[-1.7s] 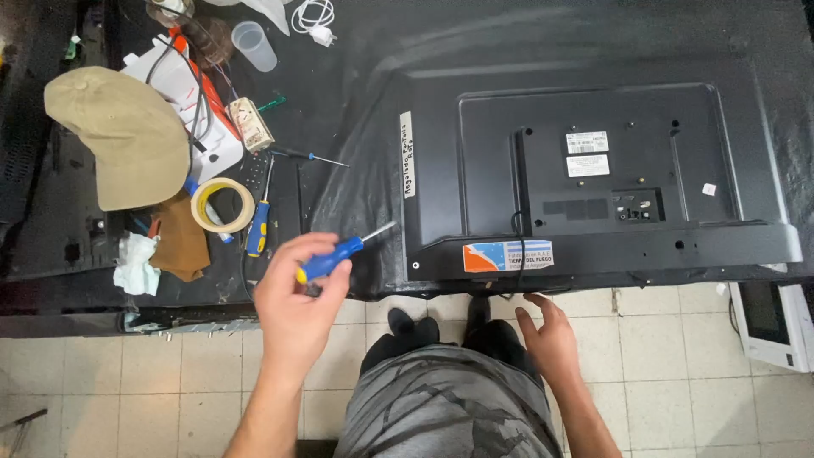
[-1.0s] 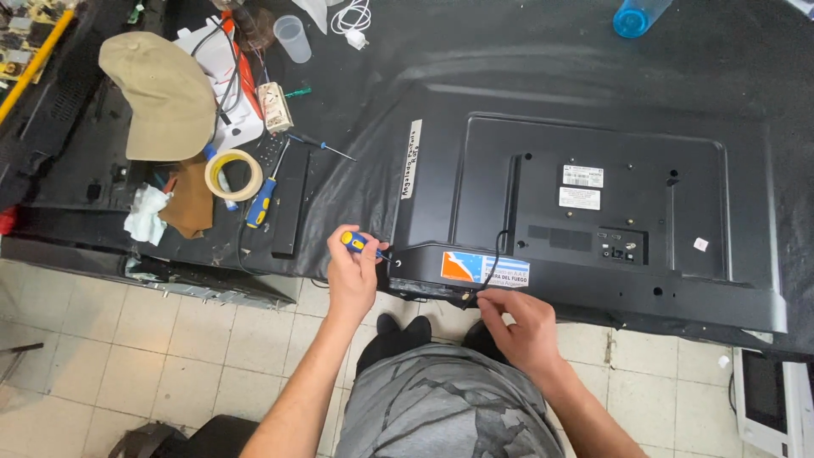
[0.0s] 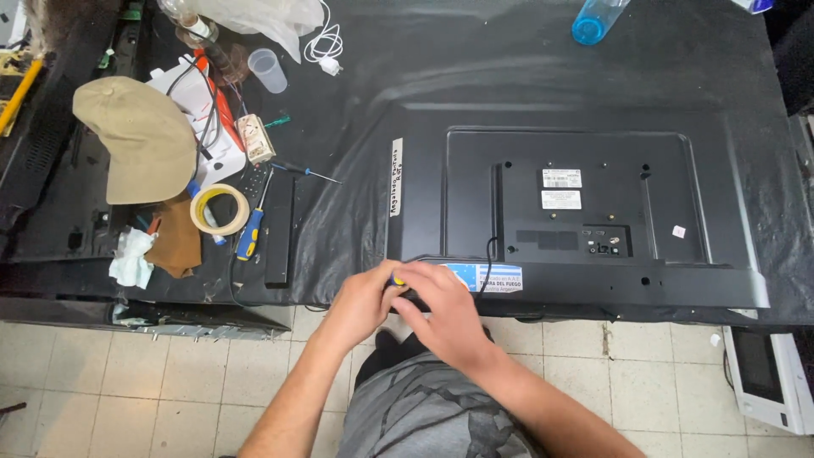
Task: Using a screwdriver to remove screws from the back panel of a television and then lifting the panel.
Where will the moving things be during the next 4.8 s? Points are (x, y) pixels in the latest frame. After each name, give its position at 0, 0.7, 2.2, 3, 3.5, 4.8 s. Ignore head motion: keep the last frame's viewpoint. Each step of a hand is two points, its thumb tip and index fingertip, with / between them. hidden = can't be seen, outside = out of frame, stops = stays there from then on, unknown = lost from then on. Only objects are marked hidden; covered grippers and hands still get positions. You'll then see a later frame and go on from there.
blue and yellow screwdriver: (397, 280) (383, 279) hidden hidden (385, 268) (372, 270)
left hand: (402, 289)/(404, 276) (396, 285)/(390, 283) (373, 289)/(368, 301) (382, 288)/(384, 288) (381, 285)/(382, 283) (383, 278)/(377, 285)
right hand: (394, 298)/(395, 275) (365, 282)/(371, 271) (365, 270)/(388, 292) (383, 281)/(341, 272) (377, 284)/(353, 252) (363, 292)/(349, 265)

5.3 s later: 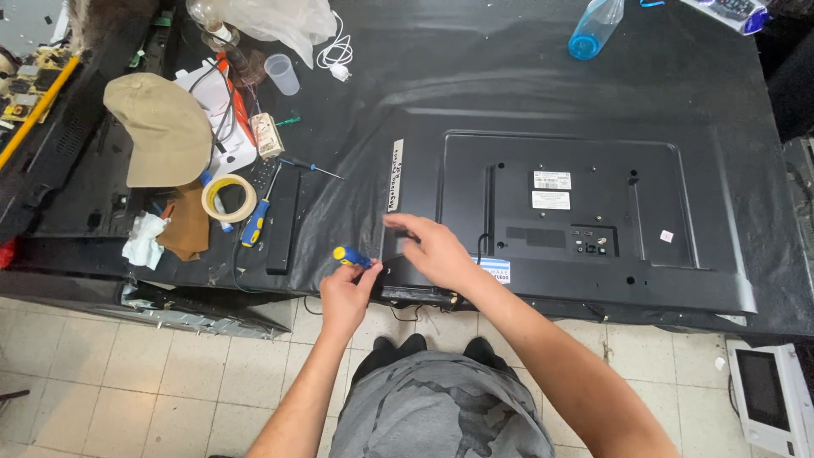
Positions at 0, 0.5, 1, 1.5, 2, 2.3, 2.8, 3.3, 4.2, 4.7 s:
blue and yellow screwdriver: (356, 260) (360, 243) (483, 223) (494, 238) (504, 229) (512, 231) (506, 233) (509, 228) (514, 218) (491, 220)
left hand: (380, 267)/(377, 262) (396, 252)/(391, 242) (502, 233)/(490, 228) (503, 246)/(500, 239) (501, 246)/(497, 246) (502, 246)/(495, 251) (503, 243)/(492, 251) (510, 235)/(499, 240) (514, 235)/(507, 231) (511, 231)/(504, 230)
right hand: (406, 245)/(384, 219) (427, 249)/(425, 246) (595, 264)/(593, 266) (612, 272)/(602, 281) (543, 206)/(520, 215) (538, 194)/(520, 216) (511, 189)/(503, 213) (498, 200)/(501, 221) (506, 200)/(504, 216) (554, 174)/(544, 178)

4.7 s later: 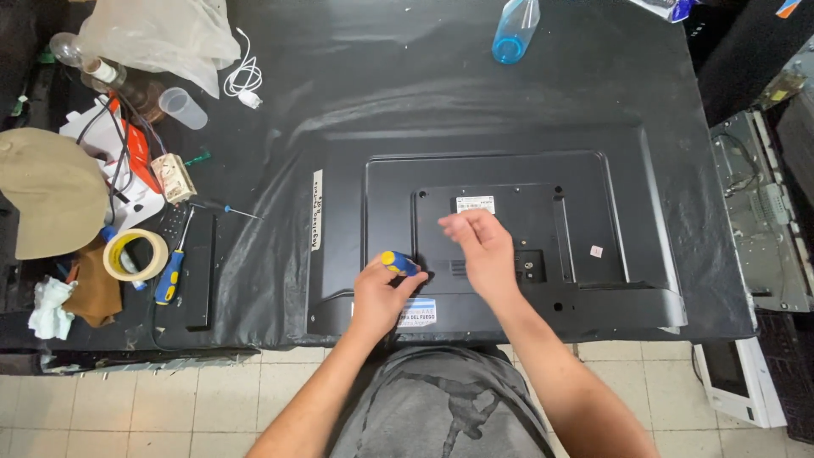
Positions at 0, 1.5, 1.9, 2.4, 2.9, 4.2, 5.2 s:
blue and yellow screwdriver: (403, 265) (417, 159) (417, 179) hidden hidden (412, 170) (415, 171)
left hand: (425, 273)/(418, 273) (415, 187)/(411, 189) (425, 191)/(412, 197) (417, 191)/(413, 204) (421, 189)/(411, 205) (417, 191)/(418, 196) (426, 193)/(419, 194)
right hand: (455, 218)/(448, 221) (407, 154)/(436, 171) (423, 178)/(437, 177) (414, 170)/(432, 187) (406, 172)/(436, 181) (401, 173)/(412, 162) (406, 171)/(400, 161)

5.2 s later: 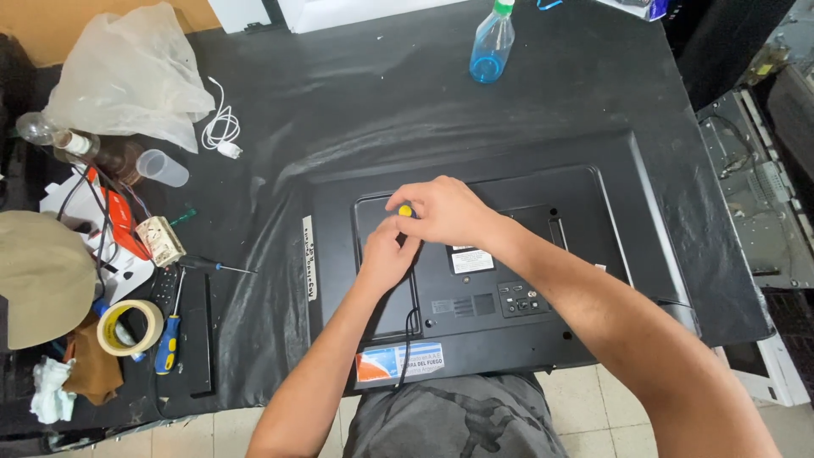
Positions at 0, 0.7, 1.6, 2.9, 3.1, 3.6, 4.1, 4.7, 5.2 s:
blue and yellow screwdriver: (407, 212) (405, 210) (521, 208) (579, 200) (578, 198) (574, 198) (577, 197) (583, 199) (576, 195)
left hand: (421, 231)/(414, 231) (412, 230)/(411, 241) (516, 196)/(508, 182) (618, 203)/(611, 189) (609, 201)/(603, 186) (602, 202)/(596, 187) (604, 200)/(599, 186) (602, 200)/(600, 188) (596, 200)/(583, 192)
right hand: (399, 219)/(391, 207) (399, 218)/(387, 206) (544, 221)/(542, 252) (563, 214)/(565, 220) (565, 212)/(571, 218) stops

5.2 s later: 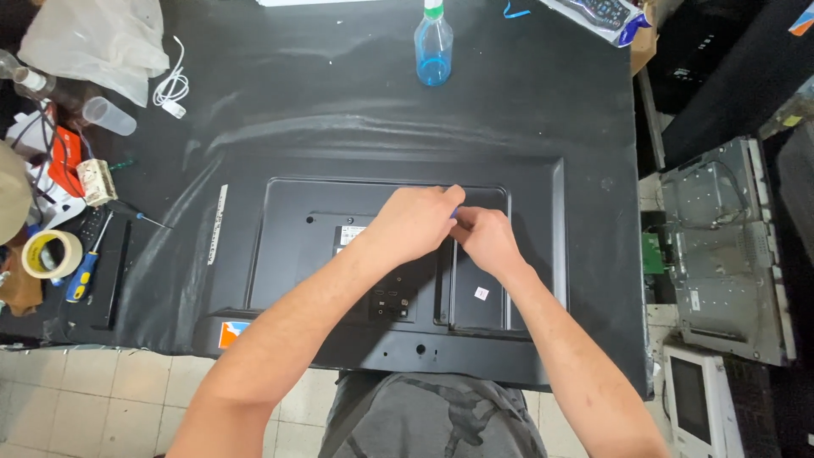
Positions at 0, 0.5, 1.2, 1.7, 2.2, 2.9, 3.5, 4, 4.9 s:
blue and yellow screwdriver: (454, 215) (456, 213) hidden hidden hidden (442, 209) (450, 203) (445, 202) (434, 202)
left hand: (455, 223)/(449, 213) (451, 222)/(448, 210) (459, 214)/(443, 206) (444, 223)/(443, 227) (452, 214)/(443, 216) (463, 219)/(447, 200) (454, 224)/(451, 223) (447, 221)/(443, 226) (445, 224)/(442, 228)
right hand: (452, 226)/(460, 240) (453, 224)/(465, 240) (452, 227)/(466, 241) (461, 230)/(474, 244) (456, 227)/(468, 244) (466, 205)/(457, 187) (439, 206)/(432, 194) (434, 210)/(430, 195) (432, 213)/(431, 194)

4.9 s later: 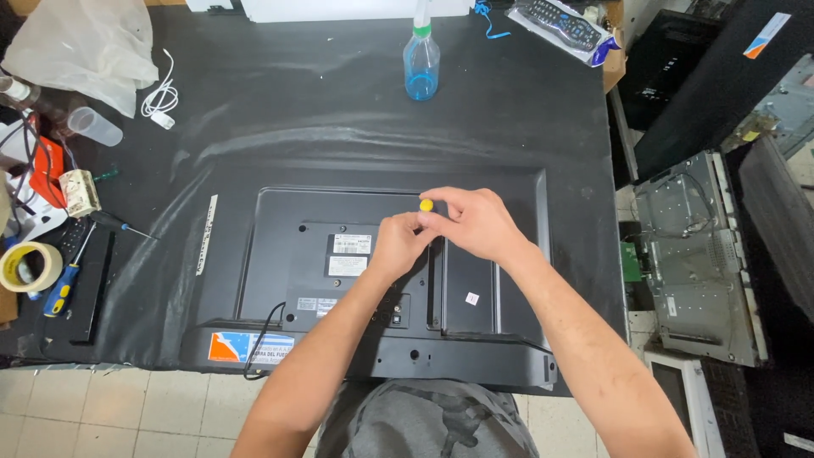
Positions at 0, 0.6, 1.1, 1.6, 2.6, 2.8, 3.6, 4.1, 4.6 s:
blue and yellow screwdriver: (427, 207) (386, 206) (404, 257) (404, 250) (414, 262) (407, 267) (419, 265) (421, 256) (389, 260)
left hand: (437, 230)/(434, 234) (415, 228)/(407, 206) (422, 272)/(413, 274) (415, 278)/(405, 288) (428, 281)/(418, 286) (419, 277)/(410, 285) (436, 291)/(419, 288) (426, 282)/(409, 290) (421, 281)/(415, 278)
right hand: (427, 217)/(425, 200) (444, 227)/(447, 257) (448, 222)/(453, 256) (387, 256)/(429, 270) (407, 272)/(427, 266) (398, 280)/(396, 268) (402, 273)/(398, 265) (410, 271)/(402, 259) (424, 256)/(424, 278)

